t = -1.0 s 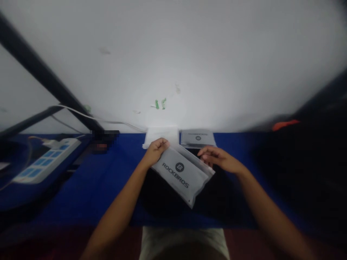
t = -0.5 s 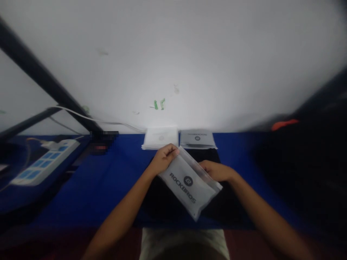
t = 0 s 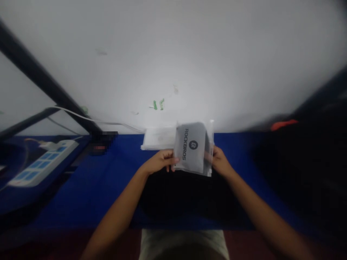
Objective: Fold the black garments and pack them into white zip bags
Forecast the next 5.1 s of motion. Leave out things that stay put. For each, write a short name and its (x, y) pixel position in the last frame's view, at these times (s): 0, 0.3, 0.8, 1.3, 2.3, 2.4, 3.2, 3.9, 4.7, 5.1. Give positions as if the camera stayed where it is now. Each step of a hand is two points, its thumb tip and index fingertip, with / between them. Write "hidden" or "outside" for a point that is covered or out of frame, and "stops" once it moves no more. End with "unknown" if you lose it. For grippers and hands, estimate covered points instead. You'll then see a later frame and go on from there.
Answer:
white ROCKBROS zip bag: (193, 147) (181, 143) (176, 132) (163, 138) stops
black garment: (195, 148) (197, 152) (195, 157) (196, 166) (207, 182) (208, 184) (205, 186) (186, 201) (187, 194) (188, 186)
left hand: (178, 158)/(176, 161) (165, 142)/(163, 146) (164, 141)/(163, 144) (157, 139)/(155, 133) (195, 170)/(195, 166) (200, 169)/(201, 165) (229, 191)/(220, 180) (157, 177)/(154, 175) (183, 166)/(182, 154) (176, 156)/(174, 152)
right hand: (201, 152)/(198, 146) (202, 150)/(200, 144) (201, 153)/(200, 150) (199, 168)/(197, 166) (207, 157)/(202, 160) (210, 161)/(206, 162) (215, 157)/(210, 162) (212, 177)/(209, 168) (215, 181)/(214, 177) (209, 152)/(208, 150)

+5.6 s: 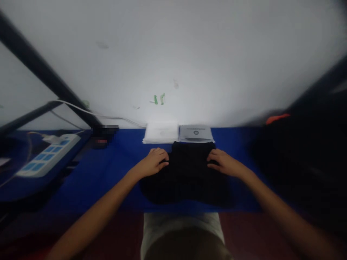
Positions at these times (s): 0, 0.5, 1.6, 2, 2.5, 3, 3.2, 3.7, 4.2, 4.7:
white ROCKBROS zip bag: (196, 133) (196, 133) (206, 126) (205, 148) (199, 202) (193, 193) (191, 194) (168, 176) (182, 185) (194, 147)
black garment: hidden hidden (206, 127) (206, 148) (201, 200) (195, 192) (193, 192) (170, 174) (183, 184) (196, 148)
left hand: (169, 162)/(169, 162) (161, 182)/(158, 183) (196, 187)/(195, 161) (196, 182)/(197, 162) (189, 160)/(184, 167) (185, 158)/(181, 164) (186, 160)/(182, 166) (159, 143)/(156, 149) (172, 150)/(170, 157) (178, 161)/(178, 159)
right hand: (208, 164)/(207, 163) (227, 199)/(226, 199) (221, 125)/(221, 124) (222, 126)/(220, 126) (187, 166)/(191, 166) (189, 160)/(193, 165) (188, 158)/(190, 164) (197, 181)/(201, 184) (188, 189)/(184, 180) (199, 154)/(197, 148)

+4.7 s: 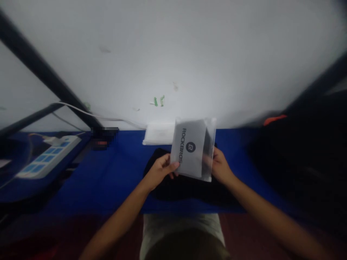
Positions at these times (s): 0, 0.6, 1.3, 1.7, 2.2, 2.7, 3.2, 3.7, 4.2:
white ROCKBROS zip bag: (193, 148) (182, 140) (163, 134) stops
black garment: (195, 149) (194, 156) (196, 167) (195, 165) (199, 168) (201, 168) (185, 171) (188, 171) (188, 171)
left hand: (178, 162)/(177, 160) (171, 153)/(171, 155) (150, 136)/(147, 135) (182, 148)/(182, 144) (197, 162)/(194, 157) (204, 164)/(200, 166) (144, 168)/(143, 170) (176, 171)/(182, 167) (174, 150)/(175, 152)
right hand: (198, 155)/(196, 149) (199, 153)/(197, 147) (200, 172)/(195, 165) (202, 171)/(195, 162) (208, 158)/(206, 155) (210, 157)/(207, 157) (217, 162)/(215, 154) (217, 180)/(213, 168) (220, 163)/(220, 162)

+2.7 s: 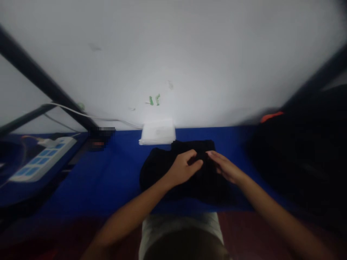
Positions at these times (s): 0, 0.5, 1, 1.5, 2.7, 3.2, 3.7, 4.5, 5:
black garment: (198, 168) (182, 170) stops
left hand: (201, 163)/(196, 165) (140, 169)/(139, 171) (172, 170)/(178, 166) (170, 150)/(172, 152) (159, 164)/(159, 163) (161, 172)/(158, 170) (177, 159)/(176, 149) (184, 163)/(183, 149) (184, 163)/(183, 149)
right hand: (207, 156)/(204, 156) (214, 161)/(212, 153) (214, 179)/(210, 167) (218, 161)/(217, 161) (218, 165)/(218, 164) (218, 187)/(223, 187) (199, 162)/(201, 160) (191, 153)/(197, 157) (191, 153)/(197, 157)

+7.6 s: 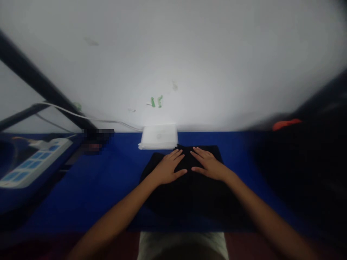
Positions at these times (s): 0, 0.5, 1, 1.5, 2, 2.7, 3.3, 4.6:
black garment: (187, 181) (187, 181) (187, 181) (187, 181) (187, 180) (188, 180) (187, 182) (202, 178)
left hand: (187, 171)/(185, 156) (186, 172)/(186, 156) (163, 224)/(170, 190) (146, 204)/(153, 201) (157, 169)/(157, 165) (176, 153)/(179, 149) (168, 188)/(173, 185) (193, 176)/(187, 165)
right hand: (193, 170)/(191, 152) (193, 170)/(190, 153) (223, 229)/(209, 188) (240, 214)/(236, 210) (220, 170)/(220, 165) (219, 155)/(216, 152) (233, 192)/(228, 191) (231, 172)/(228, 170)

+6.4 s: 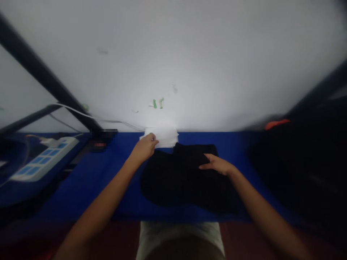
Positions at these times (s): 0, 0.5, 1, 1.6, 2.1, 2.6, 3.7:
white ROCKBROS zip bag: (160, 136) (173, 144) (167, 157) (181, 156) (179, 156) (183, 157) (189, 157)
left hand: (153, 144)/(158, 144) (171, 156)/(170, 149) (183, 159)/(180, 161) (192, 172)/(187, 173) (192, 184)/(185, 177) (192, 186)/(191, 179) (180, 149)/(176, 141)
right hand: (200, 169)/(195, 161) (204, 170)/(200, 159) (201, 166)/(196, 153) (200, 166)/(194, 156) (198, 174)/(195, 168) (196, 158)/(196, 153) (197, 163)/(196, 152)

